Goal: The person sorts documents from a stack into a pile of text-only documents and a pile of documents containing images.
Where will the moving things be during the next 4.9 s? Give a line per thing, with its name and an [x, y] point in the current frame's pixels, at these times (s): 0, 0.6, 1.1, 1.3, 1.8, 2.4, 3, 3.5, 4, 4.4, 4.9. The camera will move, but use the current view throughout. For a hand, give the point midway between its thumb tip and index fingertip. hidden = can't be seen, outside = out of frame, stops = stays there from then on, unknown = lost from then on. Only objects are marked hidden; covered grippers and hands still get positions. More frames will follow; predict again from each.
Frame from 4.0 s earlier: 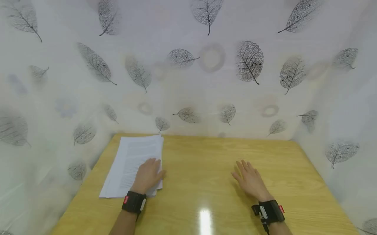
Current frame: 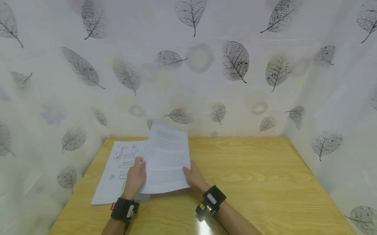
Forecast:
text-only paper sheet: [167, 158] [199, 163] [217, 162] [218, 163] [221, 163] [227, 164] [238, 168] [243, 168] [240, 167] [236, 167] [235, 166]
left hand: [144, 161] [177, 168] [195, 169] [196, 170] [199, 170] [205, 169] [217, 169] [220, 173] [217, 173] [213, 173] [211, 168]
right hand: [185, 164] [217, 169] [235, 172] [236, 173] [239, 173] [245, 174] [257, 175] [266, 174] [262, 172] [259, 173] [254, 167]

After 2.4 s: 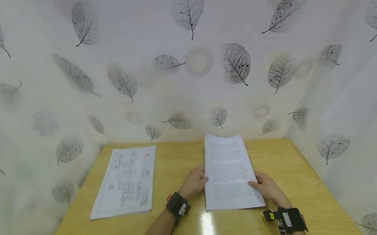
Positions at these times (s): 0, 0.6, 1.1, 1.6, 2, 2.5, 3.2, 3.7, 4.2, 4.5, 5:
text-only paper sheet: [230, 170] [241, 175] [247, 174] [244, 173] [239, 173] stops
left hand: [208, 176] [220, 176] [223, 180] [220, 180] [216, 180] [214, 175] [183, 169] [160, 170] [129, 171] [116, 180] [112, 185]
right hand: [249, 180] [261, 181] [271, 180] [267, 178] [263, 178] [259, 173] [209, 177] [177, 180] [160, 184] [155, 187] [148, 190]

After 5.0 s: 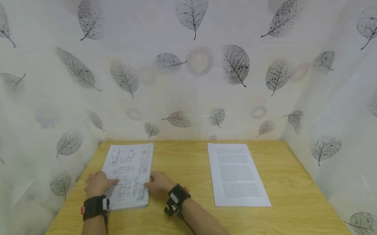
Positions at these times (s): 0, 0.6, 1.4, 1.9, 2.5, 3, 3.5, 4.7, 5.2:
paper sheet with technical drawings: [125, 175] [126, 175] [130, 175] [130, 175] [135, 172] [139, 161] [148, 160] [181, 165] [183, 171]
left hand: [108, 181] [110, 181] [111, 179] [111, 175] [113, 163] [109, 155] [121, 154] [161, 161] [160, 168]
right hand: [145, 186] [148, 180] [151, 182] [151, 181] [151, 172] [155, 168] [165, 159] [197, 165] [198, 166]

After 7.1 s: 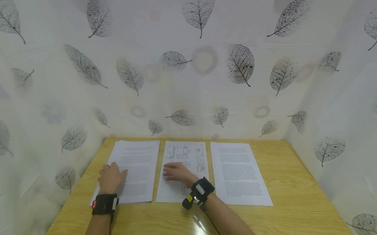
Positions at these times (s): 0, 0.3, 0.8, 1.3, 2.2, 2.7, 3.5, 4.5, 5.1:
text-only paper sheet: [132, 170] [132, 170] [133, 170] [137, 167] [160, 154] [184, 151] [208, 155] [238, 164] [239, 170]
left hand: [120, 171] [117, 176] [115, 174] [113, 168] [138, 155] [164, 158] [188, 165] [218, 174] [217, 176]
right hand: [164, 168] [154, 169] [151, 173] [153, 168] [175, 160] [200, 158] [226, 165] [260, 176] [264, 179]

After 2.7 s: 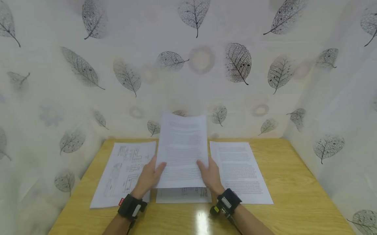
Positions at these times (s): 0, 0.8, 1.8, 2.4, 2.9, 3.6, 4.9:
text-only paper sheet: [183, 151] [207, 155] [238, 163] [238, 170] stops
left hand: [163, 158] [187, 166] [217, 174] [217, 175] [215, 178] [215, 178] [180, 171]
right hand: [199, 158] [226, 164] [259, 175] [264, 177] [262, 178] [262, 176] [216, 171]

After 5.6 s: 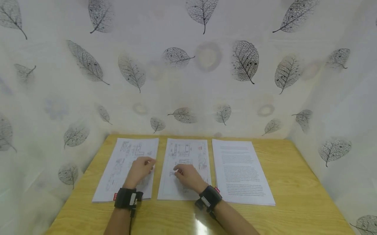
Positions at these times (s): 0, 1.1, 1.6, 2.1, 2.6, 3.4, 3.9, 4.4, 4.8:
paper sheet with technical drawings: [128, 167] [128, 167] [131, 167] [138, 166] [145, 157] [178, 161] [186, 167] stops
left hand: [155, 162] [110, 173] [109, 172] [116, 165] [120, 157] [157, 155] [167, 161] [167, 167] [169, 167]
right hand: [173, 172] [150, 174] [148, 172] [155, 163] [161, 157] [192, 159] [202, 166] [206, 168] [204, 171]

